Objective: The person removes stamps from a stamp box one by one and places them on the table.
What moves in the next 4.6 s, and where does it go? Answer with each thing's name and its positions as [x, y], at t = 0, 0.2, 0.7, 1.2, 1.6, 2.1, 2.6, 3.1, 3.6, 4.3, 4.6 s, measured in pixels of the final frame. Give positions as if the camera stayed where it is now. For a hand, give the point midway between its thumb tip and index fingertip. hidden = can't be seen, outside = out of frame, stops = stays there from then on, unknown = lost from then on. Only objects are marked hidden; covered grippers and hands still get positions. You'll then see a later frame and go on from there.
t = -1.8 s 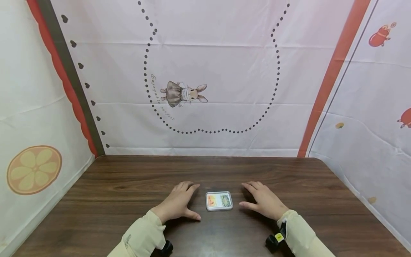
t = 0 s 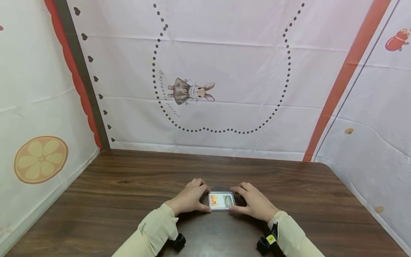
clear plastic box lid: [222, 201] [222, 201] [222, 199] [222, 199] [223, 200] [225, 199] [227, 199] [230, 198] [241, 191] [248, 190] [248, 190]
right hand: [227, 200] [226, 200] [224, 201] [225, 201] [225, 201] [227, 201] [229, 200] [232, 199] [243, 194] [249, 192] [251, 192]

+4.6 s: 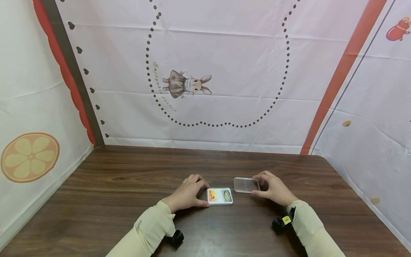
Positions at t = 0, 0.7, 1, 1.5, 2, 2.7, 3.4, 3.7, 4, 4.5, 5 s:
right hand: [249, 187] [251, 187] [251, 188] [251, 189] [251, 188] [251, 186] [246, 185] [245, 186] [243, 186] [240, 188] [237, 190]

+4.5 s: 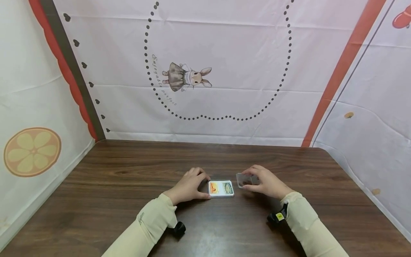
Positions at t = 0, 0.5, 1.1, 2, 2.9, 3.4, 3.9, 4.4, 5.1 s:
right hand: [241, 182] [238, 183] [234, 186] [230, 189] [227, 191] stops

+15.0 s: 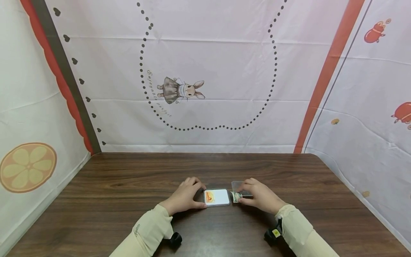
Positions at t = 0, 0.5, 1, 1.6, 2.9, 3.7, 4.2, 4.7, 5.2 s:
dark green and white stamp: [236, 197] [237, 197] [239, 199] [241, 200] [243, 204] stops
right hand: [235, 198] [235, 198] [237, 200] [238, 202] [242, 206] stops

